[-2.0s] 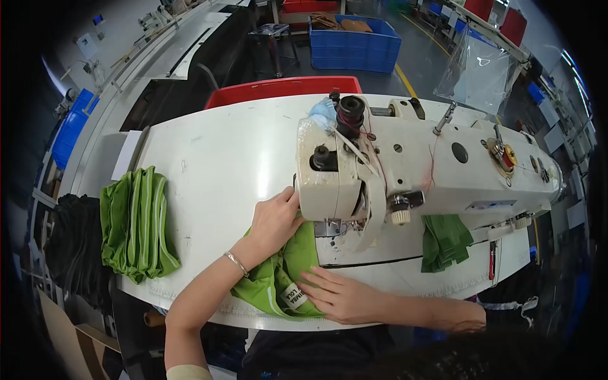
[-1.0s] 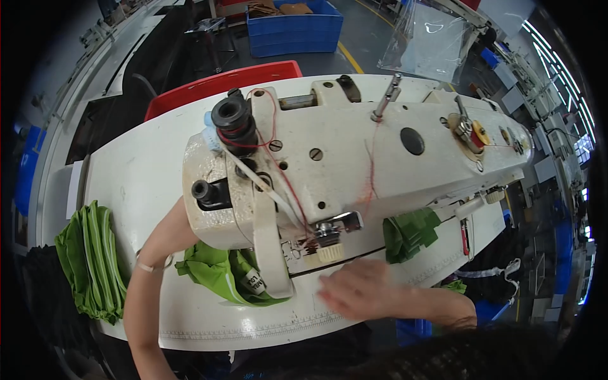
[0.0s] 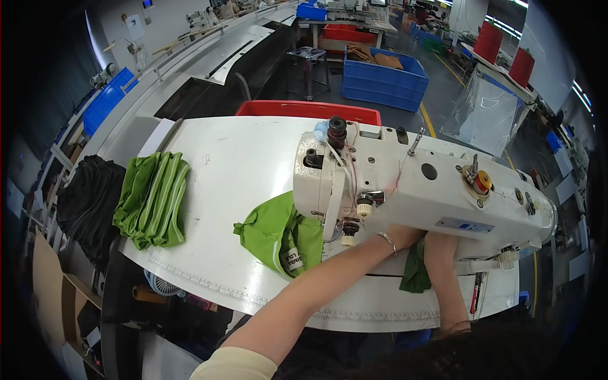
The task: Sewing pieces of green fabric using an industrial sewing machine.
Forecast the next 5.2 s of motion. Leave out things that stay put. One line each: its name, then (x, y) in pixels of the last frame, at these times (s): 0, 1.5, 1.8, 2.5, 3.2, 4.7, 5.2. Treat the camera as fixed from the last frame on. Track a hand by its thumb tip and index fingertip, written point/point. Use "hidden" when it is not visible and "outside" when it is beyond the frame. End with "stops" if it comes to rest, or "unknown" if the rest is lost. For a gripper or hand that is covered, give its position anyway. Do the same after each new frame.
light green fabric piece with white label: (280, 236) (280, 236) (280, 236) (280, 236) (269, 209) (254, 207) (253, 207)
narrow green fabric strip: hidden (283, 328) (276, 324) (288, 349) (319, 284) (311, 294) (311, 292)
left hand: (425, 225)/(426, 217) (276, 331)/(279, 317) (224, 305)/(226, 300) (278, 355)/(283, 349) (304, 259)/(305, 249) (294, 263)/(308, 252) (295, 263)/(310, 251)
right hand: (431, 234)/(436, 213) (285, 337)/(287, 325) (345, 339)/(345, 334) (280, 361)/(278, 348) (338, 268)/(334, 252) (328, 288)/(323, 280) (315, 286)/(309, 276)

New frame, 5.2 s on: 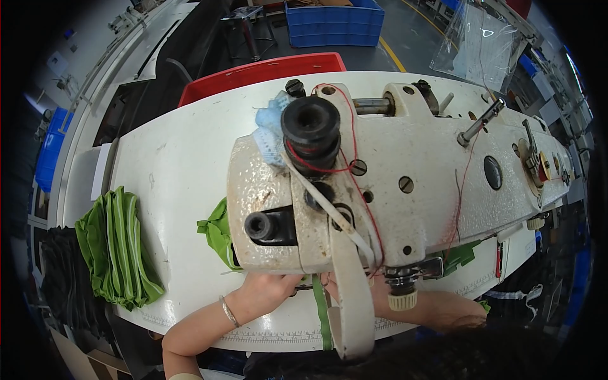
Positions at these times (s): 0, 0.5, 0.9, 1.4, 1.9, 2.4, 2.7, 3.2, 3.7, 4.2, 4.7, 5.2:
light green fabric piece with white label: (219, 232) (220, 235) (223, 243) (227, 224) (229, 225) (234, 225) (238, 222) (243, 223) (225, 251) (224, 270) (222, 239) (272, 270)
narrow green fabric strip: (321, 309) (322, 310) (323, 310) (325, 304) (324, 301) (323, 301) (324, 302) (326, 308) (327, 343) (324, 325) (322, 308) (326, 307)
left hand: (291, 278)/(305, 261) (293, 282)/(306, 266) (299, 288)/(311, 273) (296, 276)/(308, 256) (295, 270)/(299, 259) (301, 267)/(306, 252) (300, 268)/(306, 254) (287, 281)/(287, 275) (300, 291)/(313, 272) (300, 299)/(311, 281) (295, 277)/(309, 262) (296, 350)/(294, 346)
right hand: (324, 299)/(313, 289) (340, 292)/(326, 282) (337, 285)/(323, 273) (330, 280)/(314, 265) (359, 270)/(353, 264) (351, 266)/(332, 251) (349, 272)/(338, 250) (346, 275)/(327, 268) (342, 294)/(331, 284) (338, 303)/(328, 288) (337, 283)/(326, 276) (332, 347)/(321, 326)

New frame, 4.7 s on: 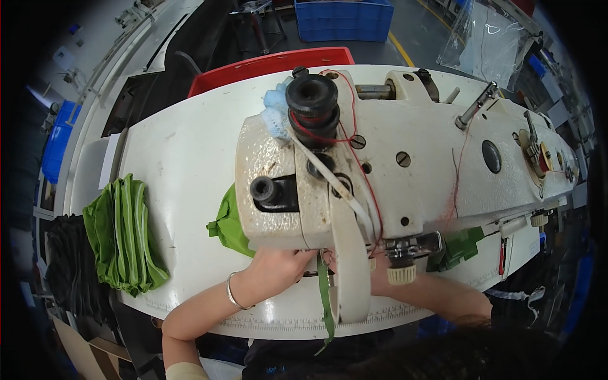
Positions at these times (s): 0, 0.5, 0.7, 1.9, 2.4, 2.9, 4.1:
light green fabric piece with white label: (229, 223) (277, 255) (278, 267) (281, 274) (281, 276) (284, 278) hidden
narrow green fabric strip: (325, 294) (329, 293) (332, 296) (327, 303) (326, 301) (329, 304) (325, 271)
left hand: (299, 263)/(313, 248) (297, 337)/(296, 333) (293, 336)/(300, 326) (303, 339)/(314, 326) (300, 343)/(310, 332) (308, 342)/(320, 326) (293, 258)/(303, 242)
right hand: (341, 270)/(330, 263) (333, 334)/(323, 313) (333, 355)/(327, 331) (341, 351)/(333, 336) (341, 352)/(333, 335) unknown

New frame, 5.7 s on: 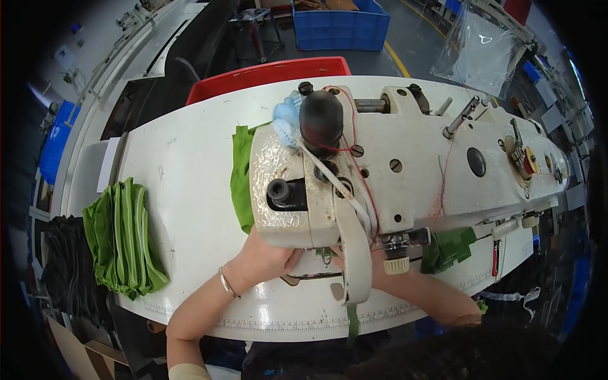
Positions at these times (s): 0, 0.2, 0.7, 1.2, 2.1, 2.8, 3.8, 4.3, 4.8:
light green fabric piece with white label: (243, 179) (241, 182) (248, 250) (224, 259) (235, 209) (241, 219) (232, 245) (236, 238) (239, 236)
narrow green fabric strip: (352, 318) (352, 305) (311, 314) (302, 314) (308, 291) (320, 286) (318, 332) stops
left hand: (302, 246)/(309, 229) (288, 244)/(298, 229) (256, 277)/(267, 270) (292, 276)/(289, 253) (306, 213)/(308, 195) (237, 292)/(244, 267) (281, 279)/(281, 260) (259, 274)/(258, 268) (291, 266)/(302, 248)
right hand: (338, 259)/(327, 245) (337, 258)/(322, 247) (296, 280)/(305, 283) (305, 271)/(296, 272) (332, 277)/(318, 259) (334, 328)/(316, 316) (283, 274)/(275, 264) (306, 269)/(294, 259) (275, 303)/(275, 269)

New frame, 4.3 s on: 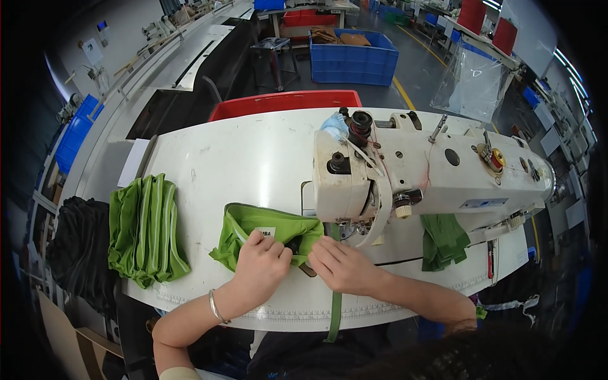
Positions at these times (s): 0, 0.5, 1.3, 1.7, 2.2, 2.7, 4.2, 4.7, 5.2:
light green fabric piece with white label: (264, 233) (266, 232) (245, 221) (237, 227) (225, 232) (225, 234) (254, 223) stops
narrow green fabric strip: (336, 302) (336, 302) (339, 278) (335, 282) (331, 286) (331, 285) (340, 276) (335, 270) (335, 270)
left hand: (280, 268)/(281, 261) (311, 260)/(322, 243) (306, 255)/(316, 242) (304, 268)/(315, 251) (309, 272)/(318, 253) (311, 271)/(321, 256) (320, 260)/(333, 247) (314, 262)/(331, 249) (318, 265)/(331, 252)
right hand: (323, 264)/(315, 253) (291, 298)/(294, 266) (346, 276)/(345, 272) (341, 283)/(337, 278) (339, 291)/(343, 293) (340, 293)/(345, 294) (348, 268)/(337, 259) (340, 279)/(330, 259) (347, 267)/(333, 255)

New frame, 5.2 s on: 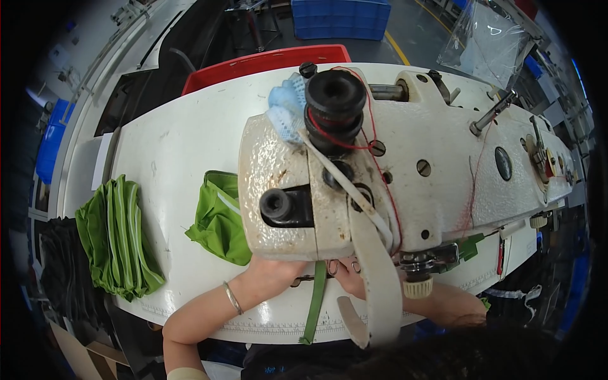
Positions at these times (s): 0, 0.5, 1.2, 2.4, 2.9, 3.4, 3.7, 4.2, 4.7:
light green fabric piece with white label: (220, 218) (219, 216) (222, 213) (221, 252) (230, 229) (282, 274) (285, 273) (257, 240) (279, 278)
narrow green fabric strip: (316, 297) (317, 295) (312, 288) (318, 302) (322, 286) (325, 286) (327, 288) (328, 277) (329, 289)
left hand: (302, 266)/(316, 250) (303, 255)/(317, 239) (286, 262)/(292, 248) (304, 279)/(316, 265) (303, 262)/(313, 249) (297, 346)/(308, 338) (296, 343)/(311, 339) (221, 284)/(233, 268) (311, 337)/(322, 323)
right hand: (337, 265)/(320, 252) (341, 278)/(323, 261) (348, 265)/(342, 258) (341, 287)/(337, 280) (346, 272)/(336, 265) (340, 334)/(329, 324) (344, 338)/(334, 329) (349, 331)/(340, 323) (347, 337)/(338, 325)

